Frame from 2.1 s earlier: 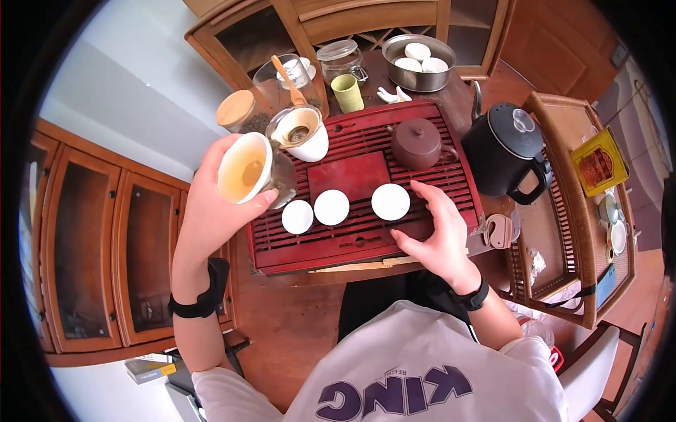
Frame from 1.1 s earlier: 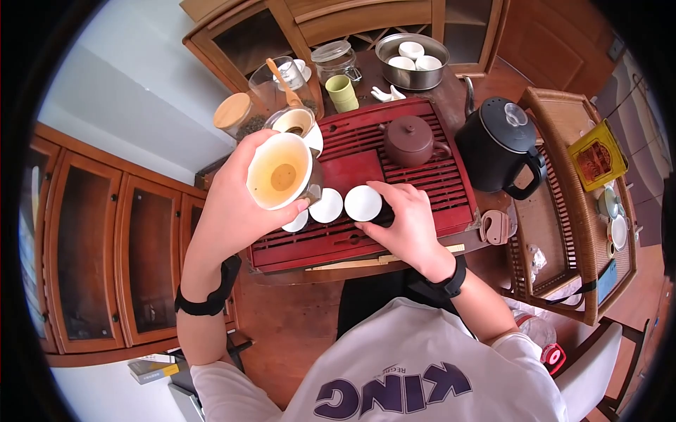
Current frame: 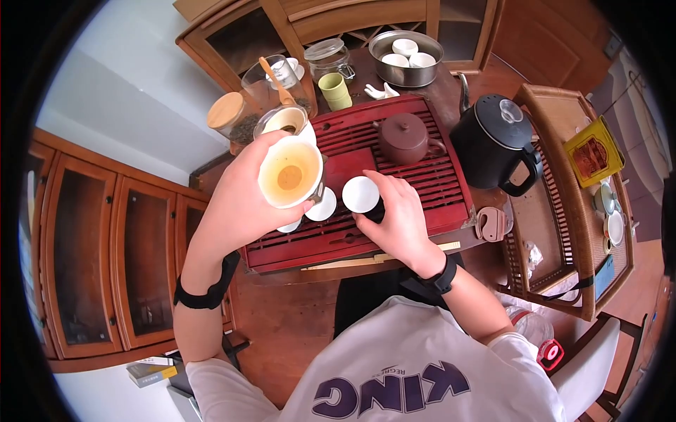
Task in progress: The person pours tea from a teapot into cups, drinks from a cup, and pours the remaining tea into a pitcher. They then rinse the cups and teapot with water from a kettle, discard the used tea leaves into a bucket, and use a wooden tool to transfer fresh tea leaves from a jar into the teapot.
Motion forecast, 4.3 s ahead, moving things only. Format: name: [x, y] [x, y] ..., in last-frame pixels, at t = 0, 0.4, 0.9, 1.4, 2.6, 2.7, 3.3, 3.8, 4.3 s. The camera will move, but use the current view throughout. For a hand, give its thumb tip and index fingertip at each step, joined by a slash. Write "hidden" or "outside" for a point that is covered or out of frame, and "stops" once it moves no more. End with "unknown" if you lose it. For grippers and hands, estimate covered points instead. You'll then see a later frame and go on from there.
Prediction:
dark tea pitcher with white interior: [292, 173] [308, 179] [315, 181] [320, 181] [340, 187] [342, 186] [344, 191] [322, 195] [285, 202]
left hand: [305, 205]/[290, 138] [313, 212]/[306, 142] [319, 213]/[314, 145] [318, 212]/[321, 144] [327, 214]/[344, 152] [328, 214]/[345, 152] [332, 212]/[351, 153] [309, 221]/[326, 157] [277, 226]/[285, 172]

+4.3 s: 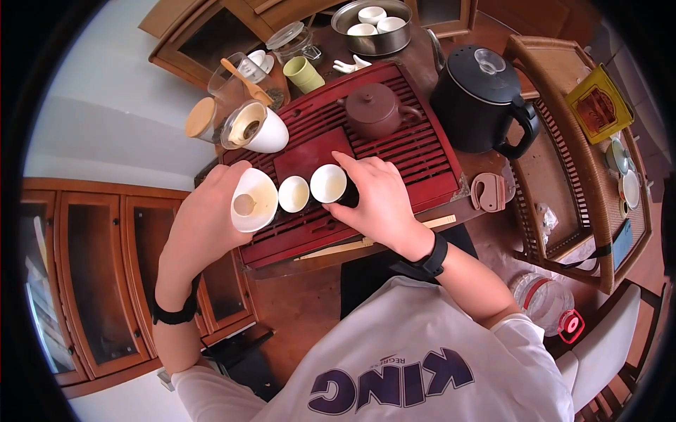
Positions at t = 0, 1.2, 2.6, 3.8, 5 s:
dark tea pitcher with white interior: [254, 200] [257, 204] [253, 201] [237, 192] [278, 143]
left hand: [251, 225]/[248, 171] [248, 226]/[254, 171] [230, 220]/[244, 170] [227, 213]/[227, 156] [308, 161]/[322, 132]

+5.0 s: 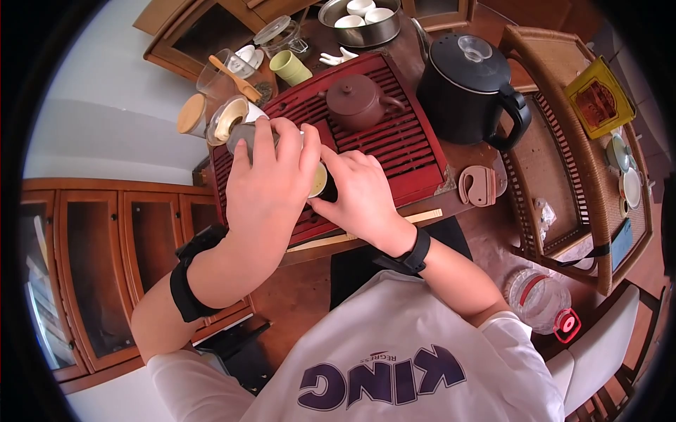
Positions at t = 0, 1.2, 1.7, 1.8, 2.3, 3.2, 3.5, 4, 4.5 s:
dark tea pitcher with white interior: [254, 140] [208, 158] [208, 167] [208, 170] [204, 176] stops
small teacup with white interior: [319, 179] [312, 179] [313, 178] [313, 177] [314, 178] [302, 171] [281, 175] [269, 176] [262, 181]
left hand: [285, 156]/[296, 127] [221, 166]/[197, 145] [223, 178]/[197, 153] [225, 182]/[197, 153] [233, 221]/[189, 198] [273, 209]/[226, 195] stops
right hand: [315, 199]/[319, 145] [315, 198]/[314, 147] [314, 198]/[313, 150] [314, 198]/[313, 151] [313, 198]/[313, 159] [299, 194]/[298, 154] [284, 194]/[272, 159] [284, 185]/[253, 161] [283, 177]/[240, 179]

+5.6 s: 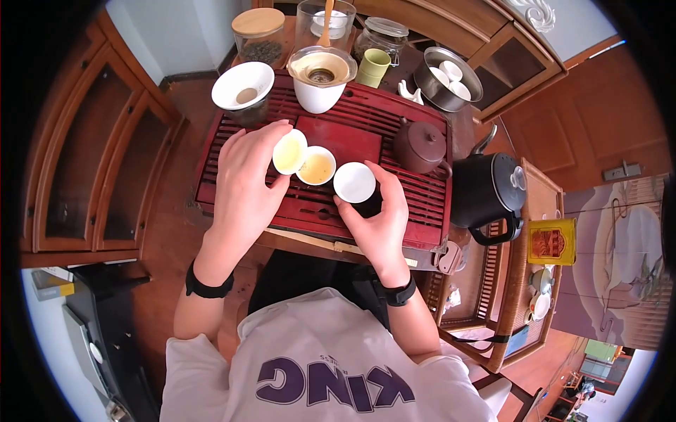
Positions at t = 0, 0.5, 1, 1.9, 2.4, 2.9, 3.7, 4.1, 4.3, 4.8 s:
small teacup with white interior: [289, 152] [302, 149] [297, 139] [274, 159] [265, 181] [272, 173] [273, 177] [273, 178] stops
small teacup with white interior: [316, 166] [316, 166] [316, 166] [316, 166] [316, 166] [316, 166] [317, 167] [318, 168] [318, 170] [323, 109]
small teacup with white interior: [355, 184] [354, 184] [355, 184] [361, 153] [266, 156] [274, 153] stops
left hand: [281, 167]/[287, 126] [278, 165]/[309, 133] [289, 154]/[304, 125] [283, 175]/[251, 128] [283, 173]/[236, 124] [285, 174]/[253, 130] unknown
right hand: [343, 198]/[366, 164] [343, 198]/[366, 165] [344, 199]/[367, 164] [336, 173]/[367, 133] [272, 176]/[274, 131] [310, 189]/[351, 113] [307, 193]/[348, 137] [302, 187]/[328, 146] [302, 188]/[326, 151] [297, 138]/[322, 90]

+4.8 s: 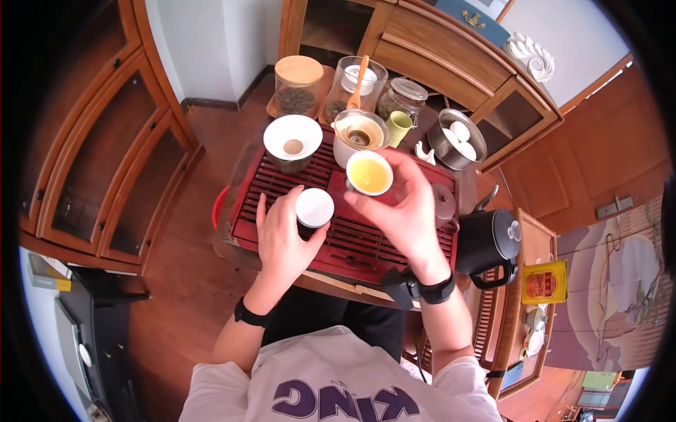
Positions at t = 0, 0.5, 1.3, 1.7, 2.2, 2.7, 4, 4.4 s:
small teacup with white interior: [309, 228] [312, 230] [313, 230] [313, 229] [312, 230] [310, 229] [310, 209] [311, 210]
small teacup with white interior: [369, 174] [322, 132] [382, 117] [385, 110] [393, 140] [367, 228] stops
small teacup with white interior: [314, 208] [316, 209] [319, 211] [318, 211] [316, 209] [315, 209] [392, 244] [392, 244]
right hand: [348, 198]/[369, 157] [304, 159]/[321, 113] [370, 135]/[384, 103] [391, 125]/[384, 92] [382, 168]/[395, 133] [353, 245]/[376, 208] [395, 251]/[420, 216] [439, 202]/[449, 197]

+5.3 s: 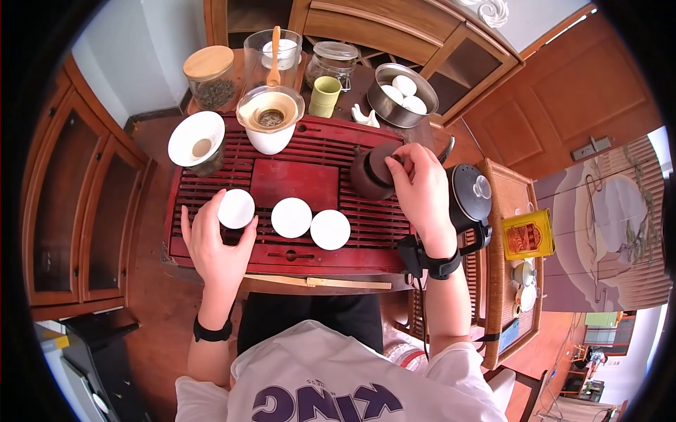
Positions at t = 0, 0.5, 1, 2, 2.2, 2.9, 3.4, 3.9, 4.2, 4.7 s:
small teacup with white interior: [235, 210] [236, 210] [236, 210] [237, 210] [239, 211] [243, 216] [249, 221] stops
brown clay teapot: [373, 175] [373, 175] [373, 175] [377, 174] [378, 173] [389, 173] [373, 202] [317, 211] [299, 207] [339, 211]
brown clay teapot lid: [387, 164] [380, 164] [381, 164] [382, 166] [383, 163] [393, 160] [367, 186] [293, 201] [270, 202] [312, 207]
right hand: [391, 161]/[401, 158] [383, 165]/[391, 161] [375, 183]/[392, 151] [380, 196]/[390, 160] [375, 193]/[388, 154] [388, 191]/[401, 154] [378, 243]/[375, 178] [321, 256]/[303, 196] [307, 248]/[271, 198] [352, 249]/[315, 205]

